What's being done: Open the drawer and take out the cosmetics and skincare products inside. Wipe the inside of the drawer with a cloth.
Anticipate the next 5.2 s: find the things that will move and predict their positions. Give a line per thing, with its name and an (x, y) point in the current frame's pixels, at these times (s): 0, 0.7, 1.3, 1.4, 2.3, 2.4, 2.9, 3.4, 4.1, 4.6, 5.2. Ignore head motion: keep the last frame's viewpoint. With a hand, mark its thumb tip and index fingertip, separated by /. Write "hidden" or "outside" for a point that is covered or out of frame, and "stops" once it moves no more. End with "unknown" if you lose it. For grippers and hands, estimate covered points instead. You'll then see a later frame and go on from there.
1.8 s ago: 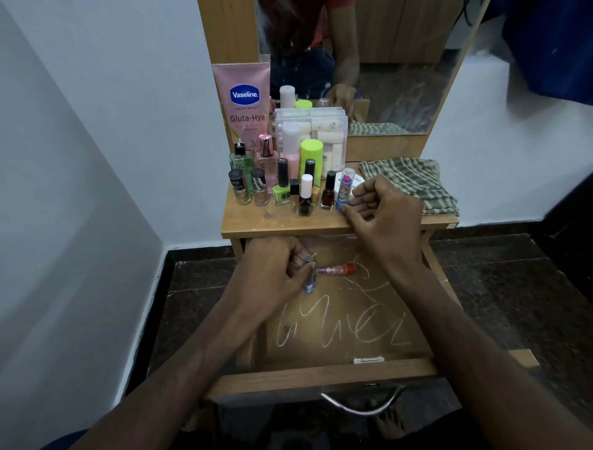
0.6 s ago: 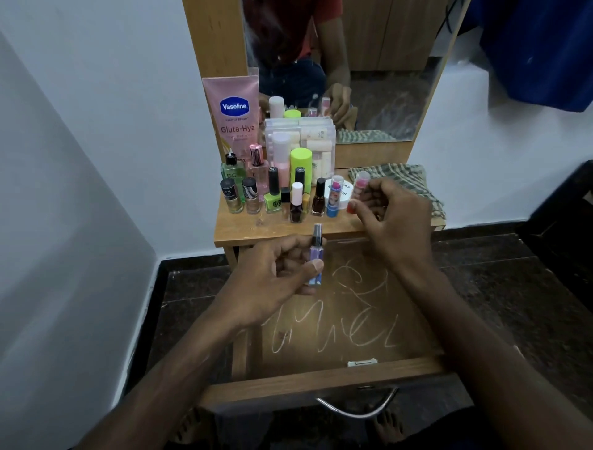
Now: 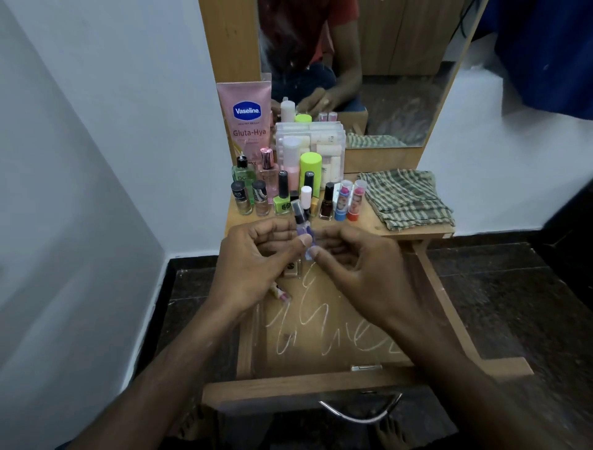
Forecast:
small purple spray bottle: (304, 232) (278, 205) stops
yellow and pink lip balm tube: (280, 293) (280, 293) hidden hidden (255, 220) (255, 217) (255, 205) stops
square clear bottle with black cap: (291, 269) (291, 269) (295, 274) (295, 274) (336, 295) (333, 282) (327, 215) (324, 213) stops
green checkered cloth: (406, 198) (406, 198) (406, 198) (406, 198) (406, 198) (406, 198) (406, 198) (406, 198) (406, 198) (429, 184) (423, 191)
left hand: (307, 239)/(299, 226) (281, 219)/(267, 200) (272, 282)/(271, 278) (275, 287)/(270, 279) (260, 221)/(249, 213) (259, 215)/(247, 207) (257, 220)/(245, 210) (281, 233)/(267, 237) (333, 322)/(320, 313) (335, 307)/(327, 305) (335, 320)/(321, 317)
right hand: (317, 248)/(317, 231) (309, 258)/(309, 258) (304, 288)/(286, 266) (303, 287)/(298, 267) (330, 318)/(331, 296) (324, 306)/(327, 285) (324, 229)/(338, 206) (331, 225)/(337, 206) (403, 178)/(399, 167) (378, 200)/(379, 177) (378, 199)/(380, 176)

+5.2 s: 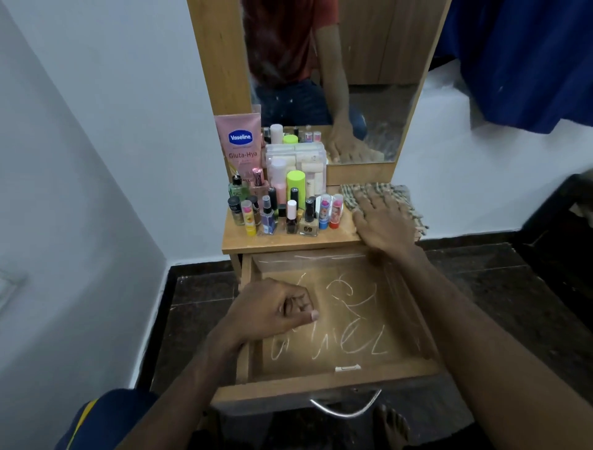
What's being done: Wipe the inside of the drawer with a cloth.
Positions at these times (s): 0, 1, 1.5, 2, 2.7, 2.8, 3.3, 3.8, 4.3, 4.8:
green checkered cloth: (383, 204) (387, 270) (328, 306) (296, 312) (318, 297) (303, 297) (349, 295) (289, 319) (325, 299) (289, 335)
left hand: (318, 313)/(307, 311) (293, 277)/(289, 283) (287, 272)/(286, 285) (293, 278)/(292, 282) (273, 279)/(287, 288) (276, 284)/(291, 289) (275, 281)/(290, 289) (278, 273)/(289, 284) (279, 274)/(290, 288) (279, 274)/(291, 289)
right hand: (356, 208)/(358, 188) (397, 269)/(402, 252) (329, 311)/(319, 281) (281, 340)/(274, 312) (282, 316)/(297, 277) (264, 332)/(273, 293) (337, 304)/(343, 272) (283, 345)/(271, 313) (300, 318)/(314, 277) (307, 354)/(281, 331)

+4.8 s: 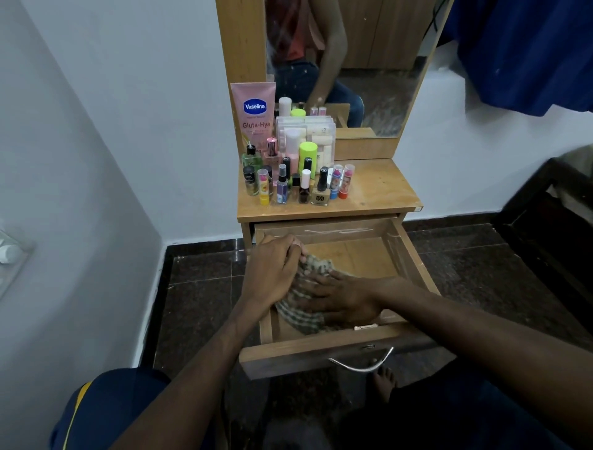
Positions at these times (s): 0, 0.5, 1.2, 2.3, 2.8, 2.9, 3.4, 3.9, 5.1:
green checkered cloth: (308, 293) (306, 292) (303, 293) (356, 293) (350, 311) (316, 315) (358, 313) (289, 324) (349, 272)
left hand: (294, 240)/(305, 254) (295, 237)/(305, 252) (292, 235)/(304, 250) (295, 240)/(304, 256) (294, 235)/(305, 252) (293, 233)/(304, 252) (291, 234)/(303, 250) (272, 228)/(298, 243) (283, 234)/(297, 245)
right hand: (319, 315)/(293, 296) (308, 294)/(294, 278) (311, 306)/(292, 285) (357, 307)/(354, 291) (363, 308)/(363, 314) (331, 313)/(334, 319) (367, 306)/(378, 310) (293, 320)/(298, 326) (345, 278)/(351, 245)

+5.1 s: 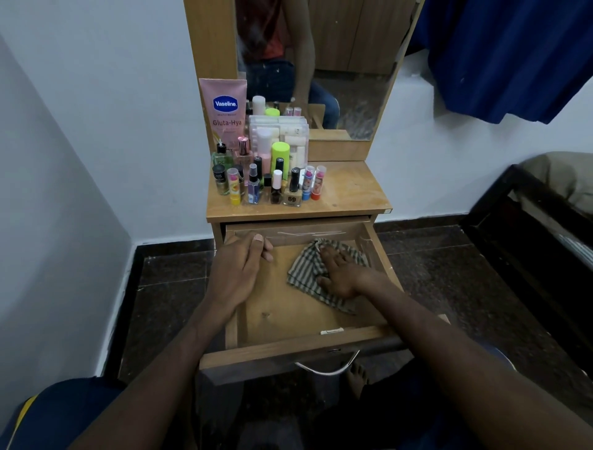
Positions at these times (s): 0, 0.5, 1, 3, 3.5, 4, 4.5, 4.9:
green checkered cloth: (322, 273) (331, 298) (279, 292) (242, 307) (246, 307) (246, 316) (249, 307) (315, 273)
left hand: (254, 235)/(269, 247) (251, 231)/(267, 244) (232, 228)/(259, 240) (228, 241)/(232, 231) (230, 245)/(229, 235) (229, 240)/(226, 229) (228, 241)/(225, 230) (243, 232)/(242, 226)
right hand: (317, 279)/(325, 246) (334, 304)/(345, 308) (267, 291)/(268, 283) (233, 266)/(221, 271) (242, 266)/(233, 271) (233, 288)/(227, 308) (242, 306)/(245, 317) (328, 269)/(315, 258)

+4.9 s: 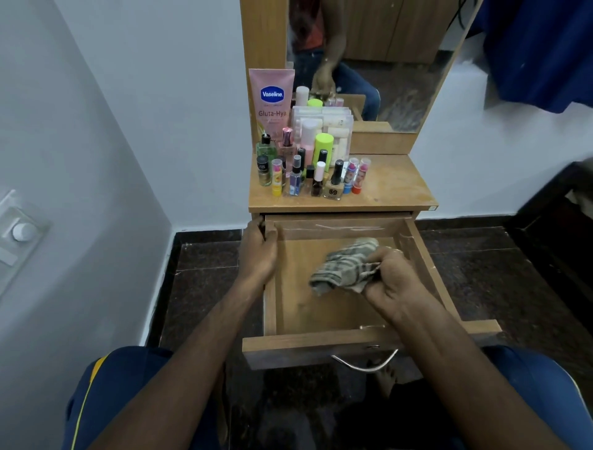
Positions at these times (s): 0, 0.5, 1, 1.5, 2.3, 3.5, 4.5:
green checkered cloth: (346, 266) (301, 231) (294, 233) (324, 228) (280, 231) (283, 229) (278, 228)
left hand: (274, 223)/(271, 216) (266, 230)/(262, 223) (265, 230)/(261, 221) (265, 230)/(262, 220) (270, 228)/(267, 227) stops
right hand: (360, 264)/(346, 252) (329, 212)/(313, 210) (318, 213)/(303, 211) (334, 210)/(328, 217) (288, 200)/(275, 207) (292, 214)/(295, 211) (276, 211)/(280, 211)

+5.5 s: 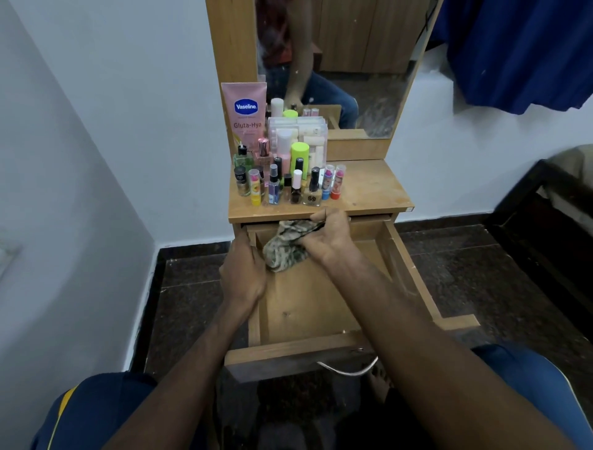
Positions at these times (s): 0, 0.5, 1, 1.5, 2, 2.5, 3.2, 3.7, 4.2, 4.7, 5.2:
green checkered cloth: (289, 244) (277, 244) (319, 260) (343, 254) (335, 323) (268, 336) (261, 332) (285, 330) (356, 316) (382, 316) (277, 326)
right hand: (308, 223)/(311, 215) (260, 240)/(267, 239) (313, 237)/(314, 244) (341, 267)/(331, 247) (339, 347)/(340, 332) (279, 331)/(274, 335) (266, 328)/(270, 336) (298, 326)/(301, 344) (356, 304)/(378, 320) (384, 309)/(413, 323) (276, 321)/(295, 329)

